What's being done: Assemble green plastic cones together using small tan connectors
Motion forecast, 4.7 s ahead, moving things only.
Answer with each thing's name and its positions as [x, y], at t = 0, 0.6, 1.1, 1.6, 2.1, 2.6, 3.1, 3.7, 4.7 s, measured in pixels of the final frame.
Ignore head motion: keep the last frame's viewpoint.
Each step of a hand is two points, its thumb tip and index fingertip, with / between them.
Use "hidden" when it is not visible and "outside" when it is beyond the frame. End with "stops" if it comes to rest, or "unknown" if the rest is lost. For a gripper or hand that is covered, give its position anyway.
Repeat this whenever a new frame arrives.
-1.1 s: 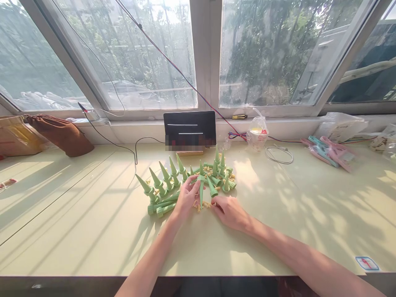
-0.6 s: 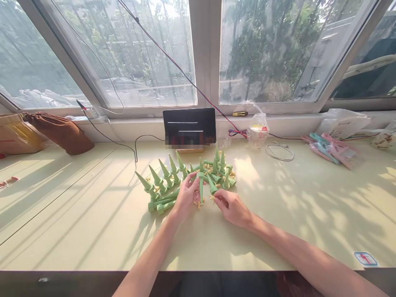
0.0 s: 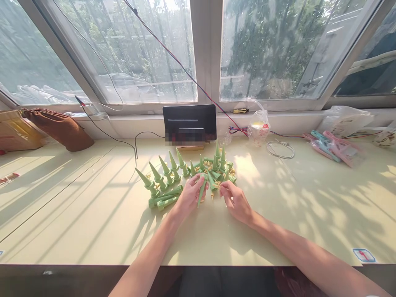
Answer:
green plastic cone spike: [203, 186] [207, 190] [208, 190] [208, 191] [210, 192] stops
left hand: [206, 176]/[207, 182] [211, 179]/[214, 179] [212, 180]/[213, 179] [213, 181]/[214, 179] [214, 182]/[215, 180] [215, 182]/[217, 180] stops

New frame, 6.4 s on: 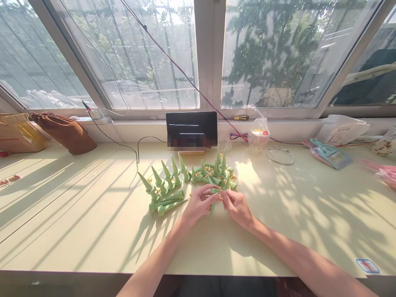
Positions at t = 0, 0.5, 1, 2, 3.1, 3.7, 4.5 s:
left hand: [220, 193]/[220, 189] [215, 187]/[215, 185] [216, 189]/[216, 187] [217, 190]/[217, 186] [214, 187]/[214, 189] [218, 192]/[220, 189] [212, 186]/[212, 187]
right hand: [222, 192]/[227, 206] [219, 196]/[216, 191] [218, 198]/[216, 196] [220, 196]/[219, 203] [220, 200]/[216, 197] [224, 194]/[222, 203] [219, 197]/[215, 190]

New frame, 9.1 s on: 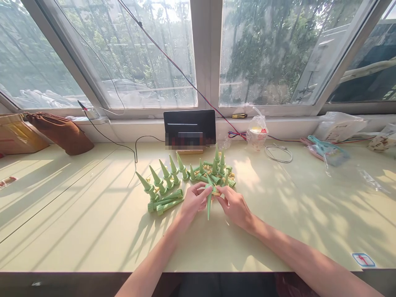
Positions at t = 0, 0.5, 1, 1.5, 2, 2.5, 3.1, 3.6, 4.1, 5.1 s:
right hand: [218, 196]/[214, 190] [218, 196]/[215, 197] [218, 195]/[217, 204] [217, 194]/[216, 198] [216, 198]/[215, 197] [221, 193]/[220, 202] [220, 191]/[225, 203] [218, 196]/[213, 191] [219, 197]/[215, 200] [217, 194]/[216, 198]

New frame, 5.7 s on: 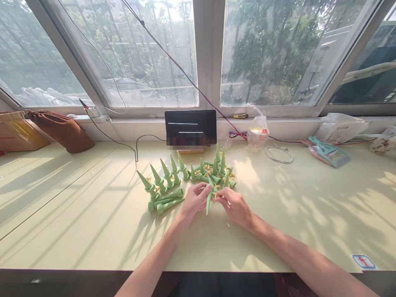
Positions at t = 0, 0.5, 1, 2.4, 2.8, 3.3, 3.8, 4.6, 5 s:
left hand: [213, 185]/[212, 191] [217, 189]/[216, 191] [218, 193]/[220, 189] [216, 189]/[219, 186] [217, 189]/[219, 185] [213, 186]/[213, 189] [219, 192]/[219, 188] [216, 188]/[216, 186] [215, 186]/[215, 188]
right hand: [217, 197]/[216, 198] [222, 193]/[224, 202] [221, 191]/[227, 202] [219, 195]/[220, 205] [219, 191]/[221, 204] [218, 196]/[217, 197] [223, 191]/[228, 202] [219, 192]/[219, 195] [220, 194]/[216, 195]

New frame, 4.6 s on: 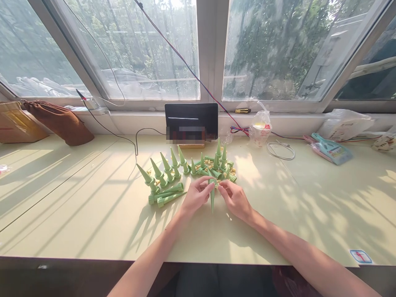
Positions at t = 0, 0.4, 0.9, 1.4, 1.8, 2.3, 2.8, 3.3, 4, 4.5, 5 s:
left hand: [216, 183]/[216, 181] [215, 181]/[215, 183] [217, 185]/[219, 183] [218, 187]/[220, 184] [215, 181]/[214, 183] [217, 184]/[218, 182] [221, 191]/[223, 187] [213, 181]/[214, 182] [217, 185]/[219, 183] [217, 183]/[219, 183] [215, 181]/[215, 183]
right hand: [219, 187]/[218, 190] [220, 189]/[216, 190] [219, 190]/[222, 200] [218, 189]/[223, 200] [217, 191]/[218, 191] [221, 189]/[223, 197] [220, 185]/[228, 196] [218, 189]/[217, 188] [218, 190]/[222, 200] [219, 186]/[222, 197] [219, 190]/[218, 192]

